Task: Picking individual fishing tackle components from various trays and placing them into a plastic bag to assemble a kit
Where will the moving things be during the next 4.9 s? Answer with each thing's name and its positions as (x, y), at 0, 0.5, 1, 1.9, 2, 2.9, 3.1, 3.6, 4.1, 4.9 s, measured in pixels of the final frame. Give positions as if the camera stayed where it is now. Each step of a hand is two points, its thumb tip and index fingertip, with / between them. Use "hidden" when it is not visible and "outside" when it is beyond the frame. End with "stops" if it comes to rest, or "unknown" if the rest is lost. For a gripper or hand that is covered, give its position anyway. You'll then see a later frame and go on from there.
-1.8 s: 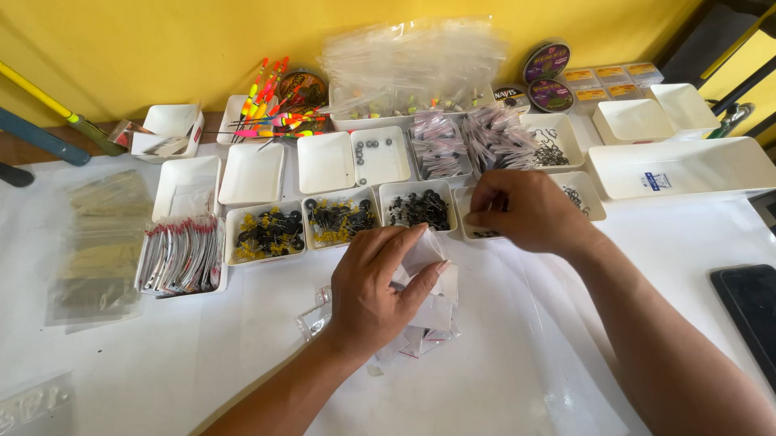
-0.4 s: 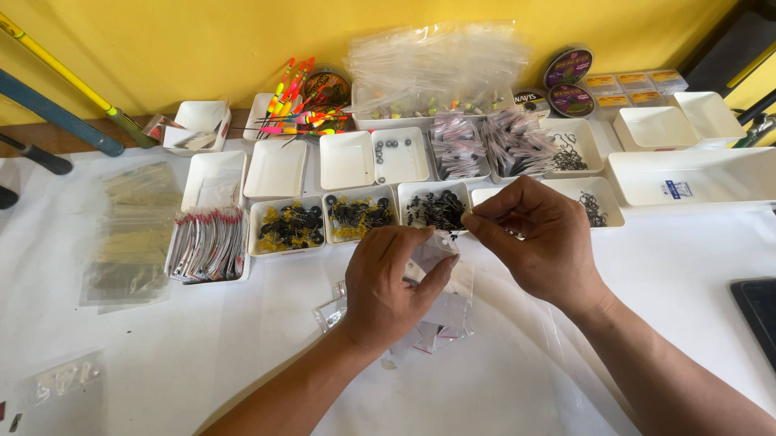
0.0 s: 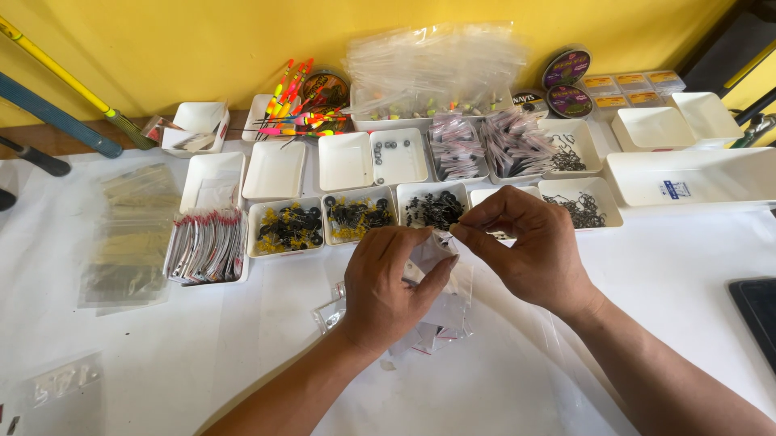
small zip bag with white card: (430, 252) (428, 253) (431, 253) (429, 252) (427, 250) (535, 146) (528, 136) (520, 143) (510, 142) hidden
left hand: (456, 260)/(429, 236) (457, 257)/(431, 239) (461, 258)/(432, 240) (457, 259)/(431, 233) (452, 256)/(432, 231) (448, 253)/(427, 225) (451, 253)/(430, 222) (449, 255)/(428, 223) (447, 254)/(428, 223) (392, 245)/(417, 219)
right hand: (462, 231)/(469, 222) (444, 241)/(453, 233) (452, 245)/(452, 221) (452, 247)/(452, 225) (442, 254)/(451, 217) (551, 141)/(556, 146) (533, 144)/(540, 143) (535, 145)/(539, 135) (512, 154)/(515, 134) (453, 260)/(449, 238)

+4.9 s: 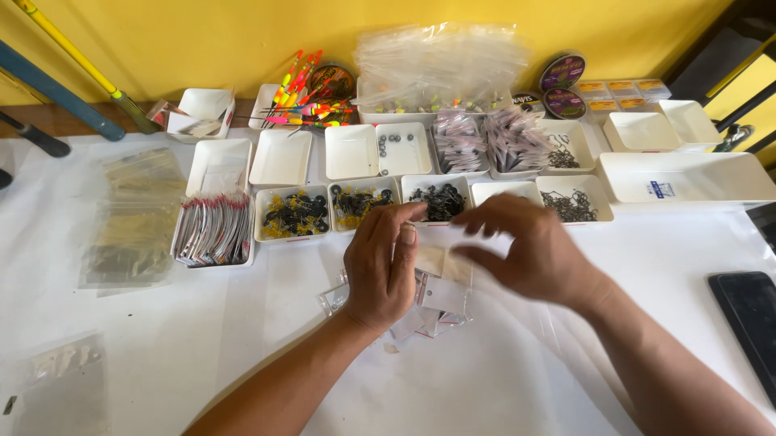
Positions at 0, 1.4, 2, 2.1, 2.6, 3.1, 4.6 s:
small zip bag with white card: (445, 296) (452, 243) (442, 232) (437, 225) (438, 228) (441, 229) (446, 238)
fishing swivel with black bead: hidden hidden hidden (504, 225) (504, 225) (501, 221) (515, 196)
left hand: (402, 230)/(426, 207) (460, 259)/(460, 214) (457, 243)/(443, 200) (452, 236)/(435, 194) (457, 241)/(441, 205) (458, 242)/(442, 204) (464, 249)/(452, 212)
right hand: (458, 248)/(455, 226) (456, 253)/(463, 248) (511, 188)/(515, 182) (533, 175)/(545, 165) (509, 221)/(511, 209) (508, 222)/(511, 214) (525, 196)/(522, 187)

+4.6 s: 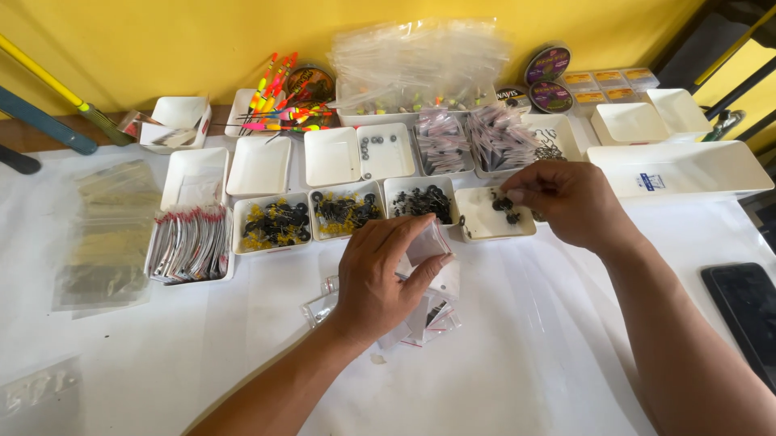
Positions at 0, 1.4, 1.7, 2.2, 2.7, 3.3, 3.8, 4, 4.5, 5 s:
small zip bag with white card: (428, 245) (449, 257) (450, 259) (430, 244) (422, 238) (419, 236) (426, 239) (432, 242) (431, 244) (437, 247)
fishing swivel with black bead: (500, 196) (459, 228) (458, 226) (466, 216) (453, 225) (455, 225) (447, 232) (441, 234) (436, 238) (438, 246)
left hand: (447, 255)/(434, 217) (461, 275)/(460, 239) (462, 276)/(462, 240) (447, 256)/(440, 221) (440, 249)/(428, 215) (439, 244)/(426, 213) (443, 247)/(433, 219) (448, 252)/(438, 222) (446, 251)/(436, 222) (446, 255)/(446, 233)
right hand: (512, 194)/(508, 186) (477, 226)/(476, 214) (476, 225)/(477, 209) (488, 216)/(505, 191) (479, 225)/(502, 202) (482, 224)/(508, 193) (472, 233)/(491, 203) (462, 237)/(477, 209) (457, 241)/(464, 210) (453, 249)/(461, 207)

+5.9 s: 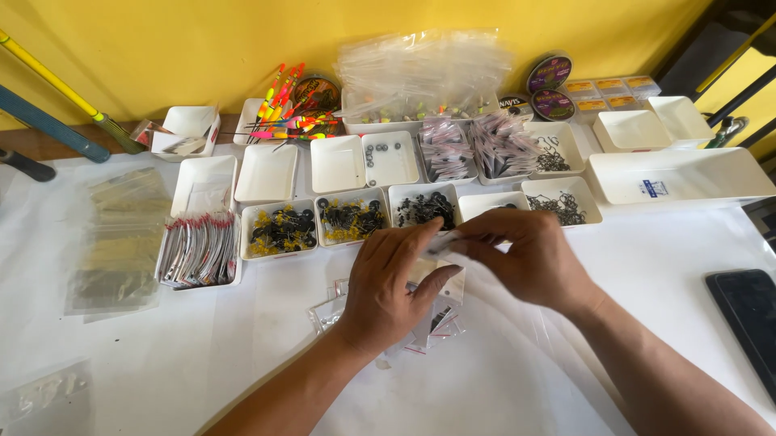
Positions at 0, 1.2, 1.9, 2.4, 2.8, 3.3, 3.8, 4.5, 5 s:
small zip bag with white card: (446, 242) (513, 164) (505, 165) hidden hidden hidden hidden hidden hidden
small zip bag with white card: hidden hidden (440, 281) (445, 288) (435, 258) (446, 265) (447, 267) (449, 257) (451, 261)
left hand: (456, 266)/(443, 221) (451, 259)/(437, 221) (417, 239)/(420, 215) (415, 239)/(420, 213) (457, 275)/(441, 222) (466, 289)/(464, 242) (463, 284)/(461, 246) (461, 274)/(456, 238) (463, 276)/(459, 241)
right hand: (460, 245)/(456, 239) (532, 169)/(526, 165) (528, 176)/(525, 166) (455, 311)/(438, 279) (474, 261)/(470, 262) (480, 259)/(469, 269) (476, 253)/(466, 263) (470, 247)/(464, 249) (470, 250)/(465, 247)

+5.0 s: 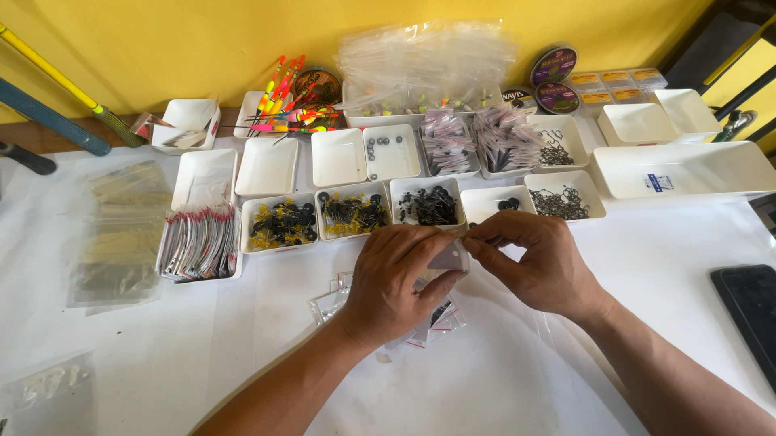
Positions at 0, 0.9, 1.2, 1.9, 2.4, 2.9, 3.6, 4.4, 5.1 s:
small zip bag with white card: (450, 256) (460, 262) (462, 263) (459, 261) (427, 239) (430, 242) (439, 252) (445, 255) (446, 256)
fishing swivel with black bead: (473, 226) (473, 226) (473, 226) (473, 226) (473, 226) (474, 227) (472, 226) (456, 229) (488, 219)
left hand: (462, 271)/(459, 236) (461, 271)/(468, 247) (468, 273)/(469, 243) (465, 273)/(466, 247) (445, 253)/(436, 218) (448, 255)/(438, 221) (455, 265)/(449, 229) (461, 274)/(465, 237) (458, 272)/(458, 236)
right hand: (470, 245)/(465, 242) (463, 265)/(468, 258) (464, 264)/(469, 270) (479, 263)/(473, 251) (509, 211)/(504, 201) (472, 231)/(471, 221) (477, 223)/(479, 215) (465, 229)/(470, 216) (495, 212)/(501, 196)

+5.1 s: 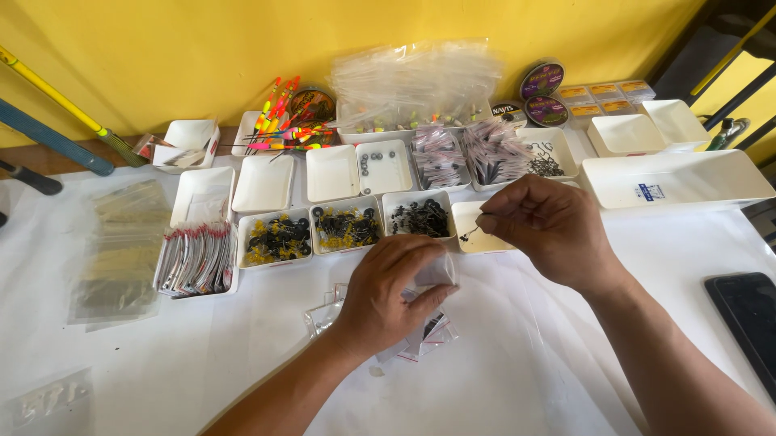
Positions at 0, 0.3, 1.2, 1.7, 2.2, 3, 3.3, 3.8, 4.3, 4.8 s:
small zip bag with white card: (434, 269) (420, 256) (415, 258) (422, 260) (415, 257) (416, 255) (418, 260) (520, 173) (508, 171) (498, 168)
fishing swivel with black bead: (470, 233) (456, 235) (418, 252) (423, 258) (416, 256) (435, 262) (421, 269) hidden hidden hidden
left hand: (449, 285)/(447, 249) (436, 267)/(423, 235) (435, 262)/(420, 235) (442, 267)/(430, 245) (435, 264)/(420, 236) (436, 264)/(422, 238) (439, 269)/(425, 237) (439, 263)/(419, 229) (440, 266)/(423, 229) (407, 252)/(411, 223)
right hand: (484, 225)/(489, 209) (469, 234)/(478, 218) (442, 250)/(438, 242) (444, 255)/(447, 235) (440, 259)/(445, 238) (434, 259)/(444, 236) (429, 268)/(436, 263) (535, 174)/(541, 165) (535, 169)/(525, 169) (522, 172)/(519, 177)

